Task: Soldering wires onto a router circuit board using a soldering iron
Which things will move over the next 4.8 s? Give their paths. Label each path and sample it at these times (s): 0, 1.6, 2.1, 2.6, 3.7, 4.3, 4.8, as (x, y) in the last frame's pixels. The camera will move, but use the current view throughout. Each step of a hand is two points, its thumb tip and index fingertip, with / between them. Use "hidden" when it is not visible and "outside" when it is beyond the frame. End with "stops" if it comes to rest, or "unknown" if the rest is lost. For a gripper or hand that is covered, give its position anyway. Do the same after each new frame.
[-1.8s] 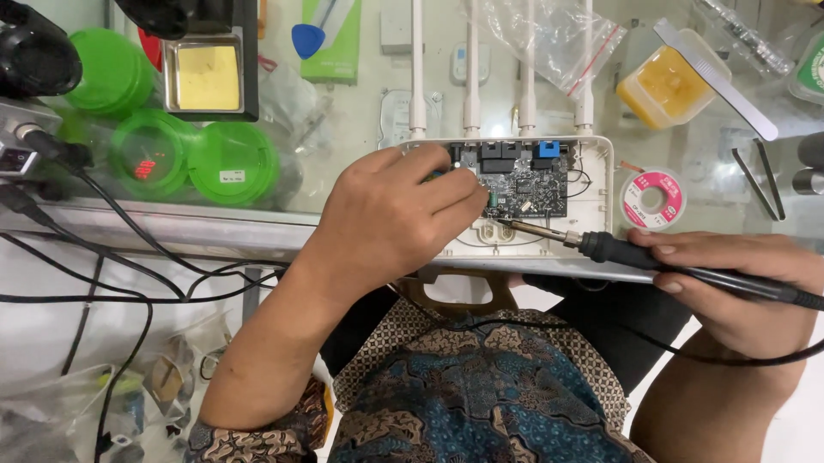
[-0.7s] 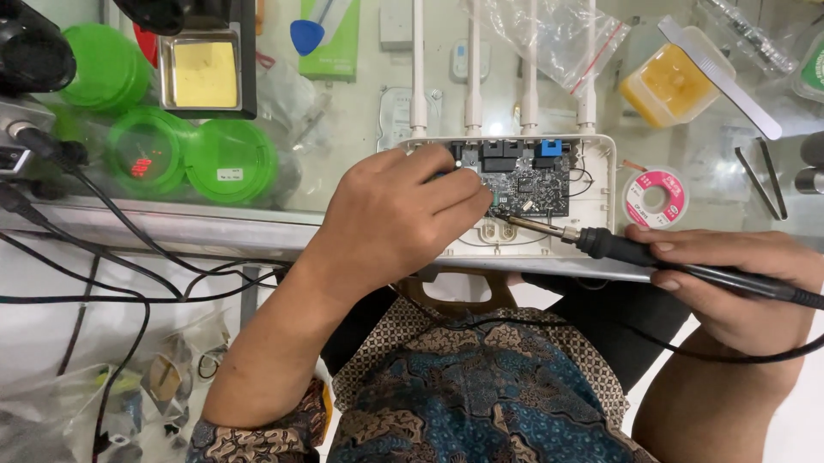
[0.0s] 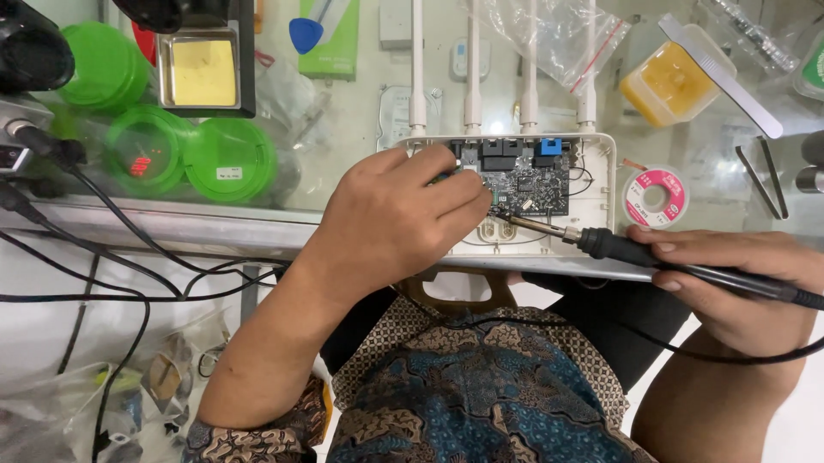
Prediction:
black-handled soldering iron: (654, 256) (658, 254) (634, 192) (647, 177) (656, 222) (659, 221) (640, 212)
left hand: (463, 162)/(463, 204) (456, 170)/(459, 197) (438, 184)/(446, 181) (433, 187)/(436, 180) (467, 183)/(461, 192) (474, 185)/(470, 195) (464, 182)/(462, 200)
right hand: (655, 277)/(658, 250) (669, 276)/(672, 251) (656, 180)/(657, 181) (652, 161)/(649, 157) (680, 207)/(675, 208) (680, 204)/(675, 204) (682, 210)/(659, 199)

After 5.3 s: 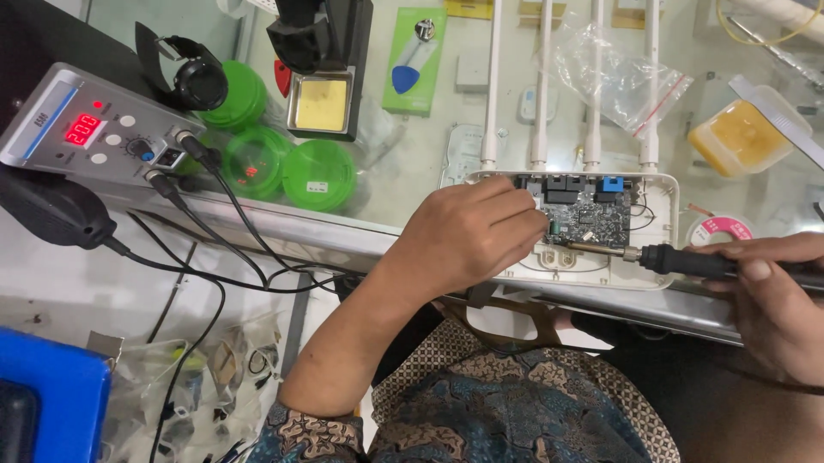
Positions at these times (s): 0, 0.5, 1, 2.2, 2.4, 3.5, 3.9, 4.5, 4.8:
black-handled soldering iron: (708, 265) (721, 269) (720, 269) (724, 272) (724, 274) (724, 274) (724, 269) (741, 209) (728, 203)
small blue solder wire spool: hidden hidden hidden hidden hidden hidden hidden (470, 216) (484, 227)
left hand: (539, 213)/(529, 230) (544, 217)/(534, 229) (542, 217)/(534, 229) (541, 217)/(534, 227) (541, 217)/(533, 227) (532, 216)/(530, 221) (539, 217)/(535, 222) (516, 198)/(510, 208) (526, 205)/(520, 217)
right hand: (752, 266)/(736, 255) (738, 253)/(735, 256) (742, 256)/(738, 259) (751, 258)/(744, 261) (752, 259)/(748, 264) (753, 261)/(748, 265) (753, 258)/(749, 259) (781, 199)/(746, 177) (750, 185)/(726, 179)

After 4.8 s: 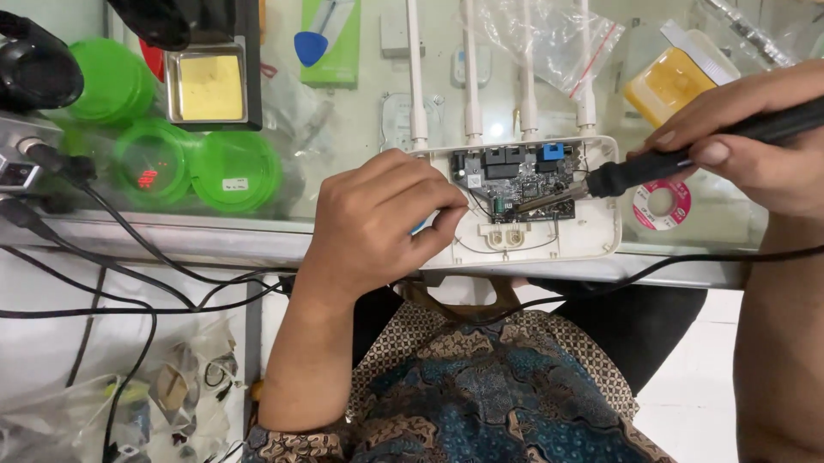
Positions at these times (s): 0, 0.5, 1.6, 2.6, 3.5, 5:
black-handled soldering iron: (666, 163) (652, 158) (654, 173) (658, 180) (701, 187) (686, 172)
right hand: (685, 143)/(662, 138) (668, 141)/(645, 134) (674, 166)/(649, 162) (691, 184)/(660, 176) (751, 181)/(717, 178) (724, 158)/(683, 150)

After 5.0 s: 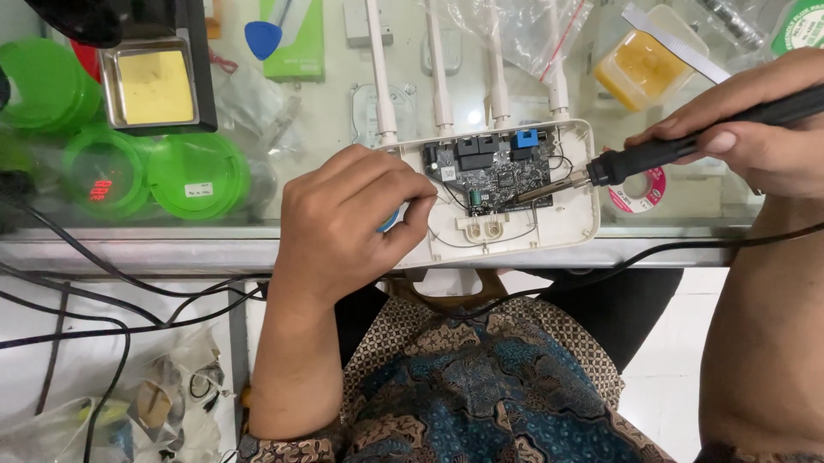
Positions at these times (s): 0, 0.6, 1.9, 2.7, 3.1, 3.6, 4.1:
black-handled soldering iron: (663, 152) (662, 155) (646, 267) (612, 293) (605, 292) (616, 296) (633, 289)
right hand: (700, 136)/(659, 129) (699, 139)/(659, 134) (662, 295)/(659, 267) (658, 334)/(625, 323) (651, 336)/(619, 326) (636, 329)/(637, 300) (669, 316)/(654, 271)

